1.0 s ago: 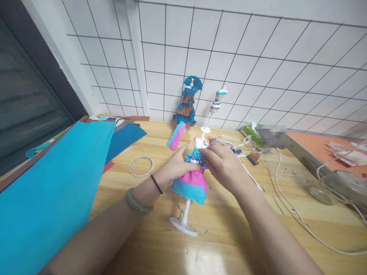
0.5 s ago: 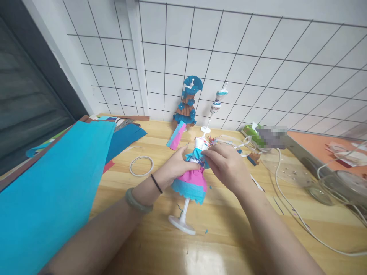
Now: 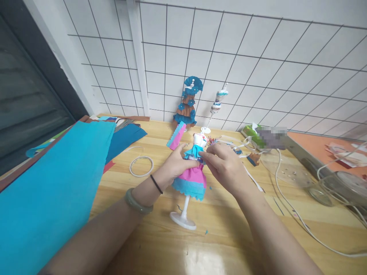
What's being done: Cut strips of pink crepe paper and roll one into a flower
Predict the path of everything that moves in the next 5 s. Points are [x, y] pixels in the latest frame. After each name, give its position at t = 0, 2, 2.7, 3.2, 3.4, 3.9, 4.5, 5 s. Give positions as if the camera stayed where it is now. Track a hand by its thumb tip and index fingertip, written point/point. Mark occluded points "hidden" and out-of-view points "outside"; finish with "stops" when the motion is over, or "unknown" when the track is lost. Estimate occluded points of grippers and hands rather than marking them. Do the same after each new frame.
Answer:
small mannequin in pink and turquoise paper dress: [192, 173] [202, 154] [205, 150] [202, 154] [203, 154] [205, 153] [219, 189] [219, 193]
left hand: [203, 164]/[191, 144] [195, 159]/[210, 135] [196, 150]/[198, 147] [200, 152]/[197, 154] [203, 155]/[199, 151] [201, 157]/[194, 140] [214, 169]/[205, 150] [224, 192]/[214, 158]

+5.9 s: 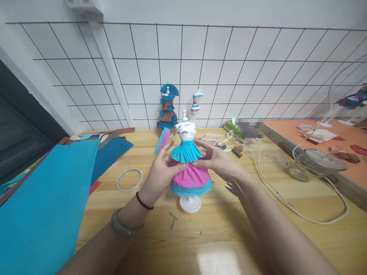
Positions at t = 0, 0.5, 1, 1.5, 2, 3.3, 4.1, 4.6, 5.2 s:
left hand: [189, 163]/[174, 140] [187, 161]/[169, 136] [183, 160]/[169, 136] [183, 160]/[169, 136] [182, 160]/[169, 135] [187, 170]/[180, 137] [189, 171]/[182, 140] [189, 168]/[181, 140] [193, 172]/[192, 150]
right hand: [193, 163]/[191, 139] [191, 161]/[192, 134] [189, 161]/[190, 137] [188, 163]/[188, 140] [188, 164]/[190, 138] [190, 155]/[187, 147] [191, 158]/[188, 146] [195, 158]/[190, 141] [198, 159]/[190, 146]

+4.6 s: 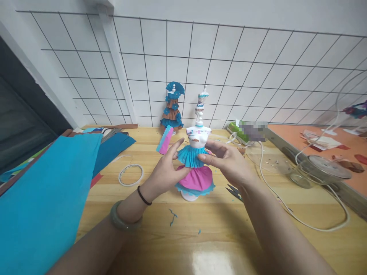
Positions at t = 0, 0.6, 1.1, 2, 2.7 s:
small mannequin in pink and turquoise paper dress: [194, 164] [198, 165] [200, 172] [171, 156] [131, 133]
left hand: [193, 166]/[186, 138] [196, 171]/[196, 148] [193, 184]/[192, 163] [125, 172]/[127, 166] [136, 180]/[140, 174]
right hand: [200, 157]/[195, 140] [203, 157]/[195, 144] [206, 166]/[197, 149] [176, 147]/[175, 142] [126, 122]/[133, 124]

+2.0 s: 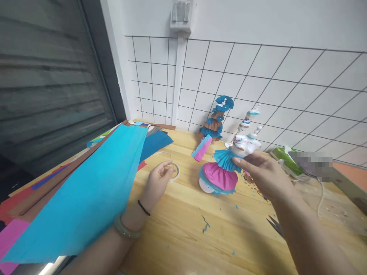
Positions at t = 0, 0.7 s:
small mannequin in pink and turquoise paper dress: [226, 165] [183, 134]
left hand: [174, 167]/[173, 162] [179, 176]/[182, 172]
right hand: [235, 159]/[231, 153] [184, 125]/[185, 127]

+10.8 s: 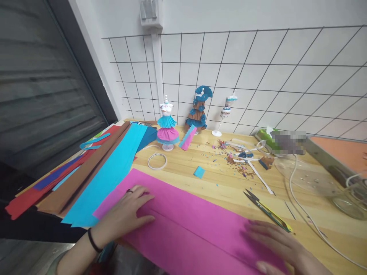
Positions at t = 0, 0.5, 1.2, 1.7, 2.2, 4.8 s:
large pink crepe paper sheet: [192, 228] [190, 223] [188, 233] [187, 230] [186, 191] hidden
black and yellow thread snips: [268, 211] [268, 211] [268, 211] [268, 211] hidden [270, 268]
left hand: [152, 215]/[156, 197] [156, 216]/[161, 191] [155, 206]/[160, 189] [156, 182]/[152, 182] [151, 162]/[149, 164] unknown

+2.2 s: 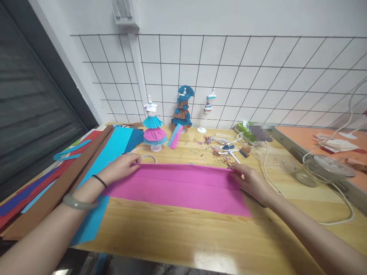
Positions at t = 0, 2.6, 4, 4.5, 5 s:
large pink crepe paper sheet: [178, 187] hidden [173, 201] [176, 200] [175, 197]
black and yellow thread snips: hidden [258, 244] [254, 243] [263, 231] [270, 221]
right hand: [233, 173]/[228, 174] [264, 238]/[243, 224] [259, 253]/[247, 235] unknown

